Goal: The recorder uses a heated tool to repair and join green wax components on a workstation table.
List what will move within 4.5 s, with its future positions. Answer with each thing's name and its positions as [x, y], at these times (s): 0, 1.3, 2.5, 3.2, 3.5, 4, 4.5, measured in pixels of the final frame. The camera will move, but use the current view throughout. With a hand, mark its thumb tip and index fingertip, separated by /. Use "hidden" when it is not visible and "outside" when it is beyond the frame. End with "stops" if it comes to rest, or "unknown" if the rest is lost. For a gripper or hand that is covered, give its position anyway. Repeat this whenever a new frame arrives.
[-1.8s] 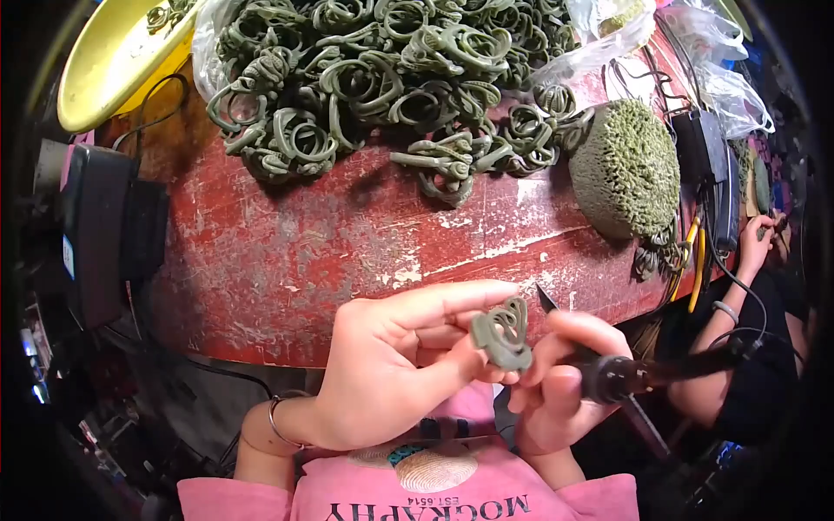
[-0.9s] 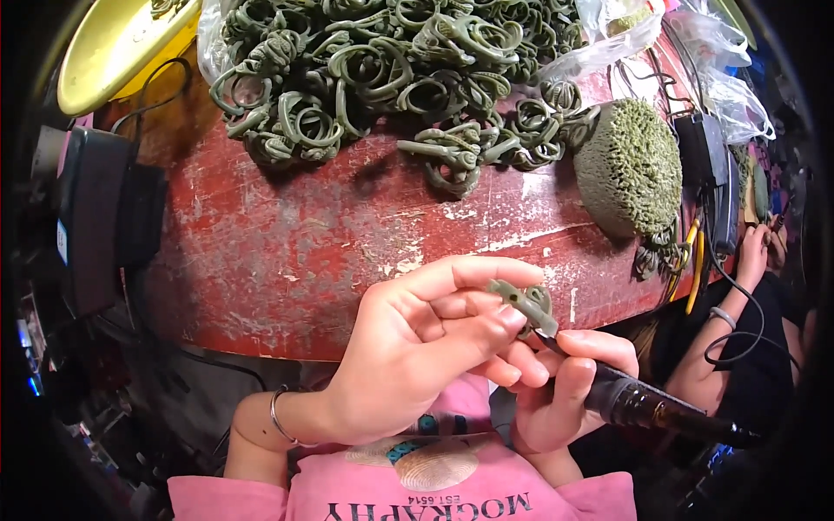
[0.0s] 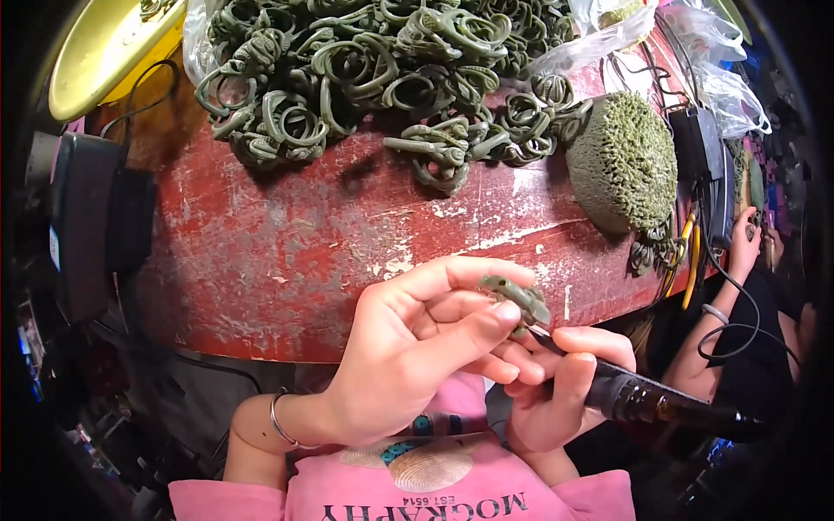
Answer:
green wax ring: [517, 302] [512, 296] [497, 322] [468, 292] [464, 287] stops
black soldering iron: [648, 401] [651, 399] [663, 367] [634, 282] [583, 335] [546, 330] [543, 329]
flat metal scraper blade: [615, 370] [629, 368] [665, 375] [621, 354] [590, 374] [573, 376] [573, 374]
left hand: [507, 313]/[523, 274] [501, 315]/[503, 306] [490, 361]/[484, 333] [479, 320]/[439, 252] [474, 315]/[437, 235] [473, 314]/[420, 236] unknown
right hand: [590, 363]/[561, 338] [591, 360]/[573, 322] [617, 328]/[638, 329] [608, 289]/[626, 290] [548, 341]/[580, 321] [507, 353]/[550, 332] [506, 351]/[550, 332]

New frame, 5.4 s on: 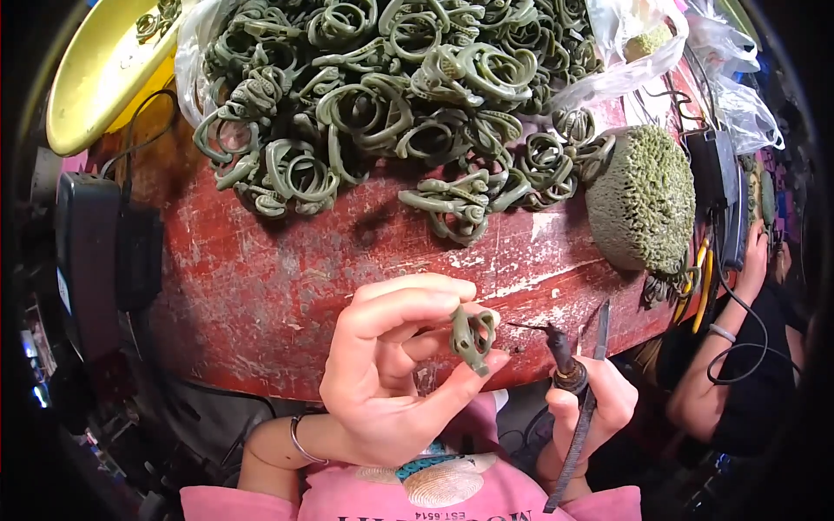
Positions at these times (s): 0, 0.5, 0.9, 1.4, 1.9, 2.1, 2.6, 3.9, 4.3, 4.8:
green wax ring: [473, 337] [473, 338] [474, 338] [475, 340] [471, 340] [469, 338] [471, 336] [534, 354] [543, 361] [514, 369]
black soldering iron: [567, 369] [559, 365] [559, 366] [558, 366] [559, 366] [559, 366] [580, 371] [630, 379] [635, 386] [616, 379]
right hand: [525, 394]/[563, 367] [520, 388]/[563, 363] [522, 389]/[564, 365] [520, 389]/[563, 363] [520, 389]/[563, 363] [520, 392]/[561, 364] [542, 400]/[566, 367] [522, 395]/[554, 374] [535, 402]/[555, 384] [523, 376]/[532, 382]

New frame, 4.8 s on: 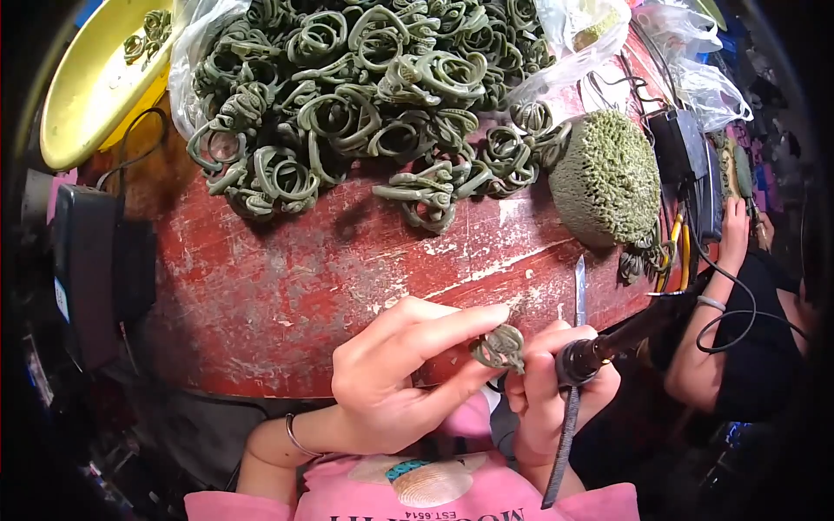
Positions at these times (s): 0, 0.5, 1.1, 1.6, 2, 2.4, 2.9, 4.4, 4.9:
green wax ring: [499, 348] [504, 341] [506, 345] [503, 356] [495, 351] [495, 343] [466, 339] [539, 395] [541, 398]
black soldering iron: [602, 349] [598, 343] [598, 348] [607, 357] [608, 364] [597, 360] [638, 275] [676, 348] [687, 347]
flat metal scraper blade: [573, 384] [571, 380] [570, 385] [572, 386] [574, 389] [585, 381] [607, 348] [644, 361] [652, 358]
left hand: [482, 362]/[480, 310] [487, 361]/[488, 308] [486, 357]/[483, 315] [484, 355]/[486, 328] [482, 356]/[480, 323] [485, 345]/[494, 309] [468, 327]/[458, 304] [508, 378]/[562, 346] [520, 381]/[562, 350]
right hand: [510, 355]/[519, 361] [515, 346]/[524, 350] [521, 343]/[524, 344] [516, 357]/[522, 338] [510, 365]/[524, 343] [514, 356]/[541, 331] [616, 275]/[630, 272] [590, 347]/[601, 320] [605, 345]/[622, 310]

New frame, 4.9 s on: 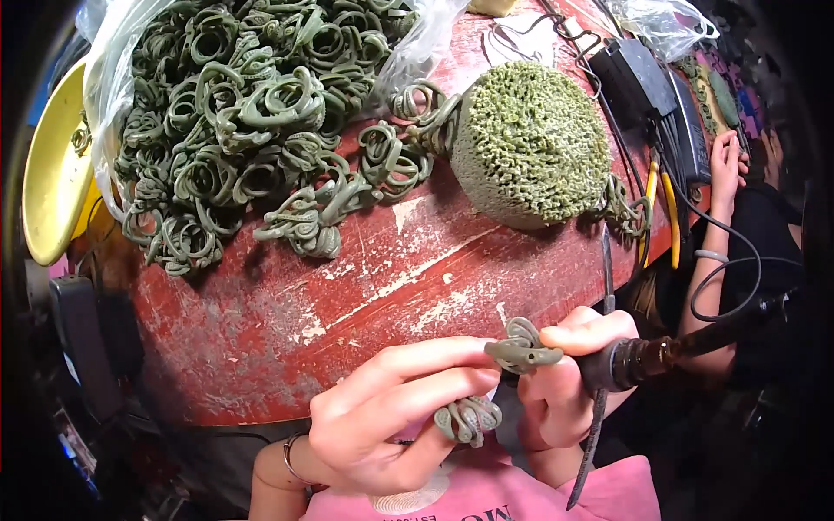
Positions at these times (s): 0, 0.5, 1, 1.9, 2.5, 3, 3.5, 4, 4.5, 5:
green wax ring: [468, 419] [472, 421] [463, 385] [380, 340] [374, 359] [378, 359] [379, 356] [383, 356] [384, 357] hidden
green wax ring: [523, 348] [527, 345] [594, 268] hidden hidden hidden hidden hidden hidden hidden
black soldering iron: [654, 354] [652, 349] [654, 294] [597, 276] [556, 323] [522, 363] [520, 364] [513, 366] stops
flat metal scraper blade: [603, 371] [600, 372] [634, 353] [592, 330] [558, 378] [538, 404] stops
left hand: [449, 399]/[482, 367] [454, 396]/[487, 367] [480, 369]/[482, 346] [371, 320]/[384, 293] [364, 341]/[372, 307] [352, 355]/[364, 313] [360, 355]/[362, 314] [355, 359]/[366, 314] [352, 361]/[366, 312] unknown
right hand: [539, 358]/[551, 316] [542, 361]/[560, 322] [605, 284]/[612, 271] [567, 278]/[591, 250] [508, 328]/[539, 318] [482, 375]/[502, 358] [479, 376]/[498, 358] [470, 380]/[499, 358] [462, 383]/[498, 356] [463, 384]/[501, 359]

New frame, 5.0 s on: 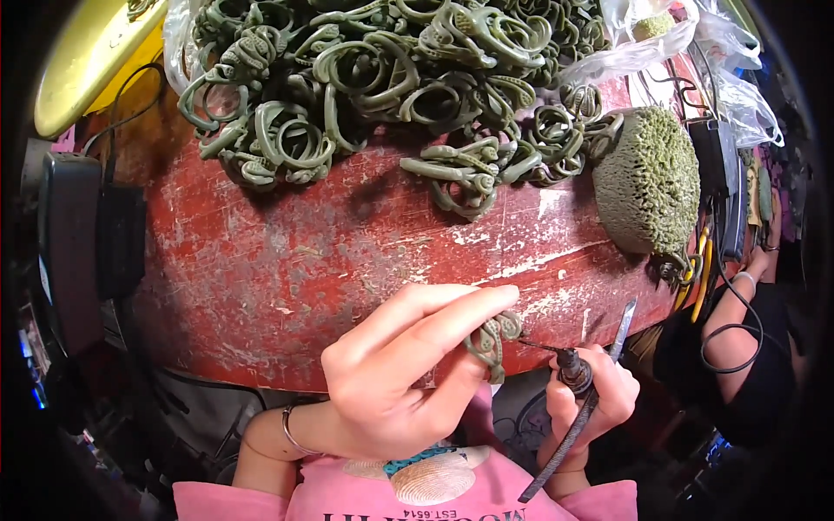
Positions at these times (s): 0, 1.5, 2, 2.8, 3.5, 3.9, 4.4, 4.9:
green wax ring: hidden [454, 346] [486, 335] stops
black soldering iron: [573, 371] [642, 299] [569, 367] stops
flat metal scraper blade: [588, 405] [631, 370] [589, 407] stops
right hand: [526, 379]/[562, 361] [617, 315]/[629, 316] [524, 395]/[555, 358] [534, 388]/[559, 358] stops

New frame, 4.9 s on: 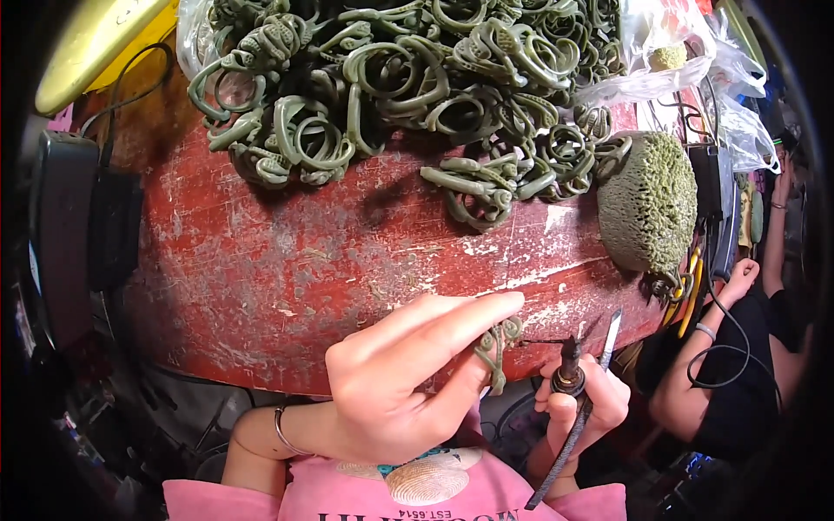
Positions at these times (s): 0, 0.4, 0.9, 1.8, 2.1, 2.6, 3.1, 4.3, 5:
green wax ring: [498, 350] [497, 351] [499, 352] [501, 359] [500, 358] [499, 362] [496, 362] [440, 357] [486, 356]
black soldering iron: [568, 375] [568, 374] [575, 376] [570, 377] [569, 379] [564, 381] [562, 380] [633, 320] [555, 376]
flat metal scraper blade: [582, 413] [583, 413] [585, 414] [584, 412] [582, 413] [581, 415] [581, 414] [618, 385] [579, 413]
left hand: [453, 342]/[498, 292] [454, 342]/[500, 295] [458, 342]/[499, 293] [461, 358]/[504, 303] [458, 360]/[504, 304] [455, 360]/[501, 306] [454, 361]/[498, 307] [418, 346]/[460, 297] [433, 353]/[483, 298]
right hand: [533, 393]/[552, 369] [533, 393]/[552, 367] [537, 395]/[553, 370] [539, 394]/[553, 371] [535, 396]/[552, 371] [521, 397]/[556, 369] [518, 396]/[555, 369] [601, 333]/[620, 335] [513, 399]/[549, 367]

